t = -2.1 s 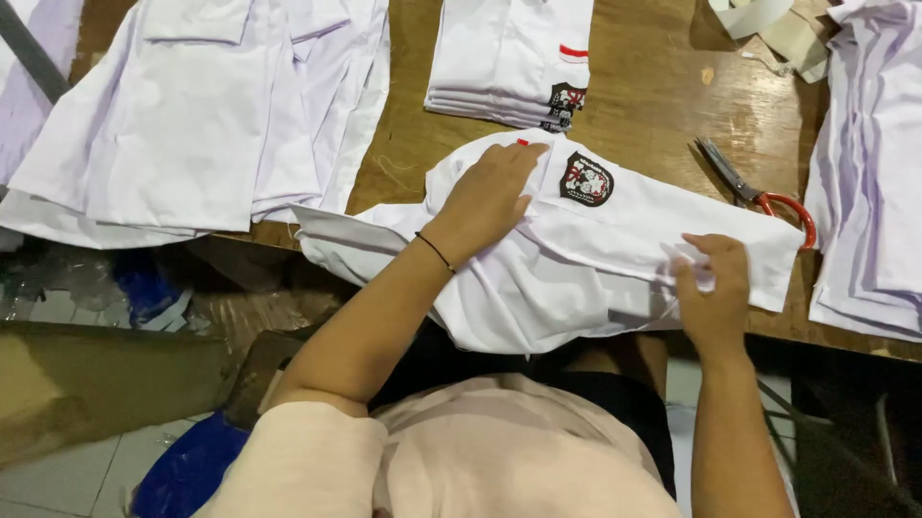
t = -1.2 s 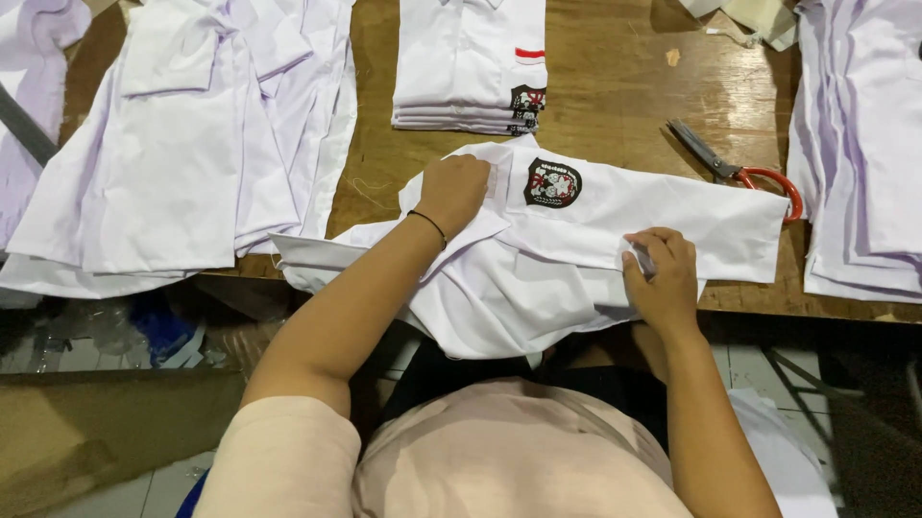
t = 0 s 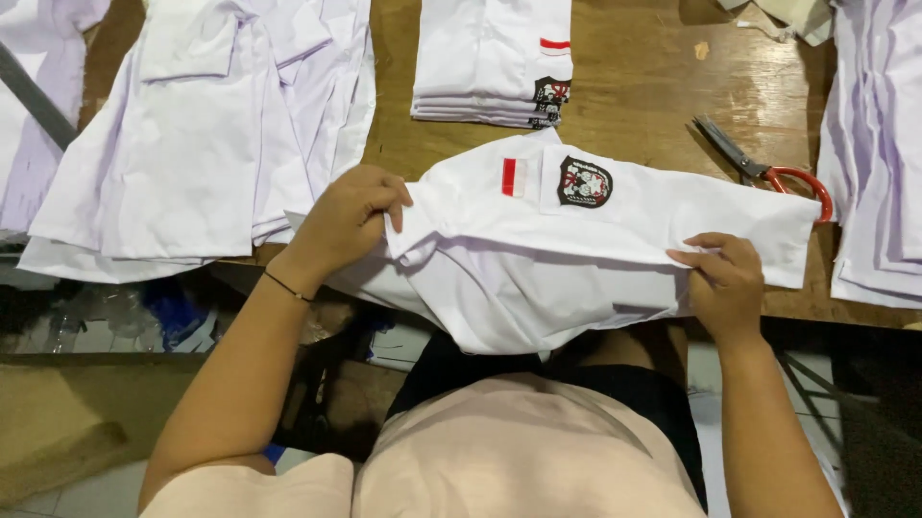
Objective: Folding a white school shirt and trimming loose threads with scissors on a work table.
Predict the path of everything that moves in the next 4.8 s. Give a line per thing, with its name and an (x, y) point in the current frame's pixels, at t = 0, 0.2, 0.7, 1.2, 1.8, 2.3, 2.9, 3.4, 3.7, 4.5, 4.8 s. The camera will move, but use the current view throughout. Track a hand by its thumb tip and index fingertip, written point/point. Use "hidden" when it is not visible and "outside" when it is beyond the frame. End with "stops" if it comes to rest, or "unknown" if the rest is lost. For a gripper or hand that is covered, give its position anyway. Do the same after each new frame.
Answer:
white school shirt with badge: (555, 245) (551, 249) (534, 255) (526, 253) (526, 247) (532, 247) (540, 242) (550, 246) (546, 244) (552, 247) (553, 251)
left hand: (373, 216)/(391, 235) (389, 250)/(404, 265) (445, 243)/(439, 222) (438, 247)/(429, 205) (440, 245)/(428, 206) (440, 248)/(430, 203) (442, 247)/(430, 204) (450, 244)/(436, 202) (451, 243)/(438, 201) (452, 244)/(440, 202) (440, 246)/(433, 203)
right hand: (706, 269)/(674, 255) (690, 277)/(671, 270) (507, 212)/(498, 197) (488, 213)/(492, 210) (604, 109)/(609, 115) (501, 165)/(504, 155) (610, 97)/(606, 119) (606, 109)/(609, 106) (624, 166)/(602, 164) (790, 238)/(796, 230) (797, 260)/(810, 250)

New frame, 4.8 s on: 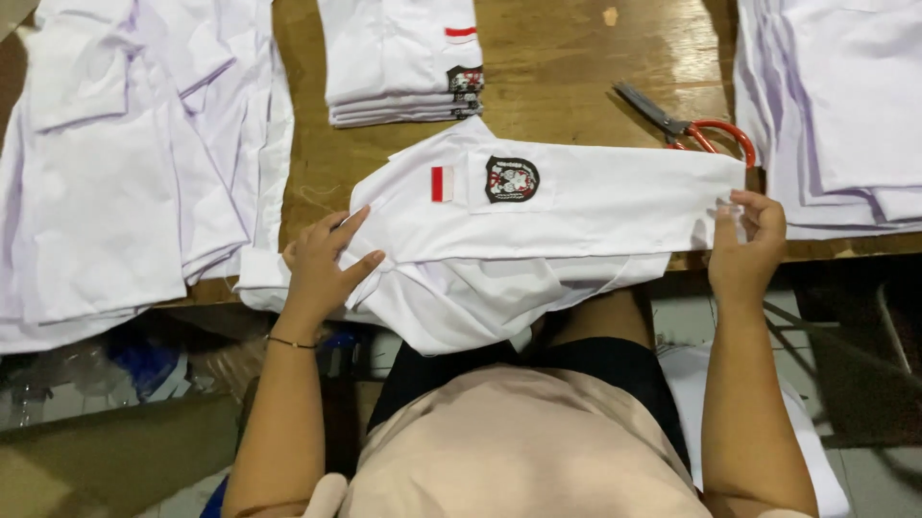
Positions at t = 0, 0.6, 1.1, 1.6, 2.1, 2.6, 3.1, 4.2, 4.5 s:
white school shirt with badge: (493, 242) (475, 239) (467, 241) stops
left hand: (379, 255)/(366, 213) (356, 283)/(348, 235) stops
right hand: (725, 213)/(734, 201) (495, 255)/(492, 241) (378, 259)/(373, 246) (373, 247)/(380, 249) (365, 267)/(365, 254) (364, 264)/(375, 262) (367, 269)/(372, 259) (380, 272)/(384, 268) (378, 255)/(382, 255)

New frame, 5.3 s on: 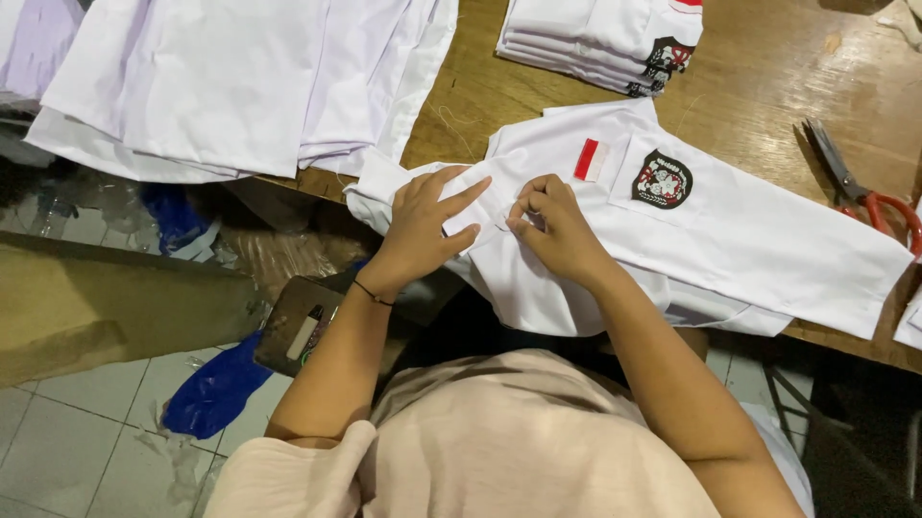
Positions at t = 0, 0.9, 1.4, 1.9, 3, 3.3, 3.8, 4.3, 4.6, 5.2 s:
white school shirt with badge: (617, 235) (615, 234) (616, 235) (622, 229) (637, 227) (633, 232) (613, 236) (612, 225) stops
red-handled scissors: (859, 194) (859, 194) (859, 194) hidden (871, 186) (838, 193) (752, 213) (614, 249) (603, 250) (598, 253)
left hand: (478, 229)/(490, 183) (478, 228)/(490, 183) (482, 228)/(491, 181) (494, 233)/(507, 193) (512, 209)/(518, 224) (512, 210)/(514, 220) (505, 213)/(510, 220) (504, 212)/(507, 224) stops
right hand: (512, 223)/(514, 224) (505, 228)/(513, 226) (517, 216)/(522, 220) (572, 238)/(580, 233) (861, 211)/(872, 225) unknown

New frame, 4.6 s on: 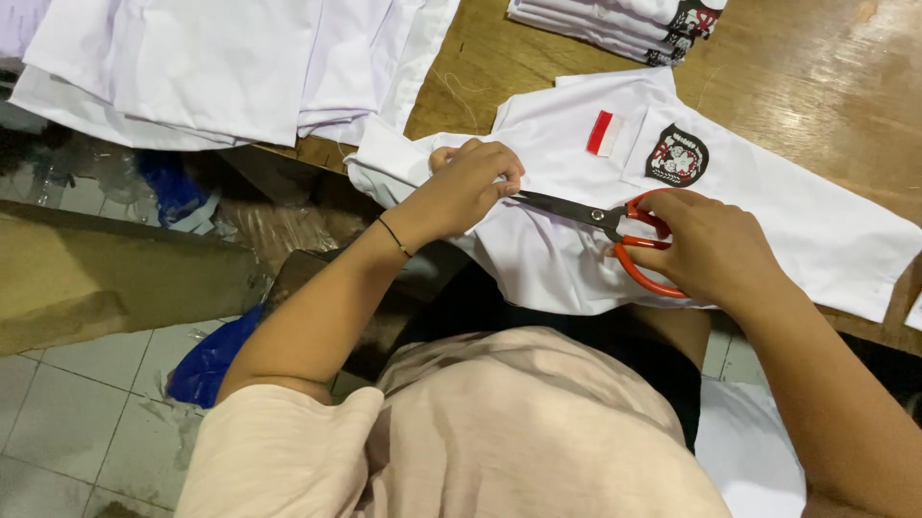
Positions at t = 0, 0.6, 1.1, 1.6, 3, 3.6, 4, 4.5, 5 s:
white school shirt with badge: (619, 199) (616, 199) (618, 215) (626, 205) (671, 162) (688, 190) (661, 217) (658, 234) (643, 193)
red-handled scissors: (611, 220) (604, 222) (675, 200) (817, 116) (817, 108) stops
left hand: (505, 183)/(508, 197) (501, 185)/(506, 199) (504, 152)/(505, 168) (491, 160)/(500, 152) outside (466, 4)/(475, 5) (507, 130)/(484, 22) (494, 266)/(483, 179) (400, 7)/(390, 49)
right hand: (626, 252)/(637, 218) (611, 251)/(636, 226) (682, 234)/(701, 198) (812, 143)/(837, 129) outside outside outside (906, 298)/(905, 289) outside

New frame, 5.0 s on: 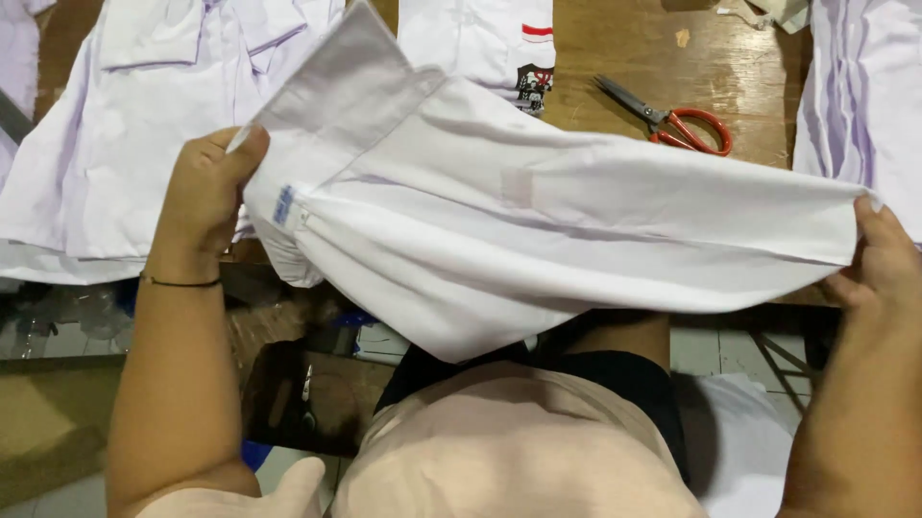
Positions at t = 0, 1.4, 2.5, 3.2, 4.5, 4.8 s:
white school shirt with badge: (526, 223) (535, 240) (517, 231) (515, 224) stops
red-handled scissors: (664, 119) (664, 119) (661, 114) (721, 125) (583, 175) (575, 173)
left hand: (267, 132)/(270, 163) (408, 211)/(441, 211) (546, 159)/(545, 159) (527, 135)/(531, 128) (482, 149)/(491, 132) (483, 153)/(490, 137)
right hand: (859, 197)/(851, 198) (780, 223)/(809, 192) (666, 141)/(685, 117) (697, 143)/(717, 132) (588, 199)/(606, 168) (582, 198)/(598, 169)

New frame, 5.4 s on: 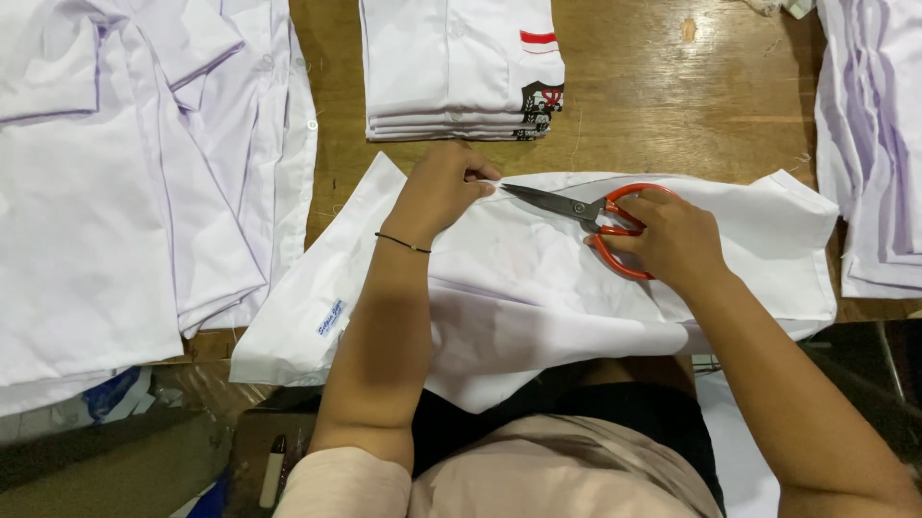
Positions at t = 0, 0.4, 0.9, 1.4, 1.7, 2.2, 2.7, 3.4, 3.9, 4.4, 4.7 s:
white school shirt with badge: (530, 285) (532, 285) (533, 283) (535, 283) (534, 282) (534, 281) (536, 281) (544, 285) stops
red-handled scissors: (594, 214) (595, 214) (604, 215) (609, 215) (601, 210) (597, 207) (597, 208) (681, 205) (678, 209) (667, 214) (671, 200)
left hand: (488, 194)/(495, 181) (488, 194)/(496, 180) (492, 190)/(499, 174) (502, 183)/(498, 181) (501, 175)/(497, 178) (504, 179)/(499, 183) (504, 173)/(497, 181) (558, 190)/(565, 179) (578, 182)/(577, 173) (570, 165)/(569, 170) (568, 162)/(567, 171)
right hand: (602, 240)/(618, 207) (602, 242)/(617, 208) (609, 239)/(626, 209) (616, 244)/(632, 208) (611, 237)/(624, 202) (607, 234)/(620, 200) (614, 236)/(624, 202) (671, 232)/(688, 223) (667, 240)/(699, 217) (664, 244)/(689, 225) (683, 229)/(694, 203)

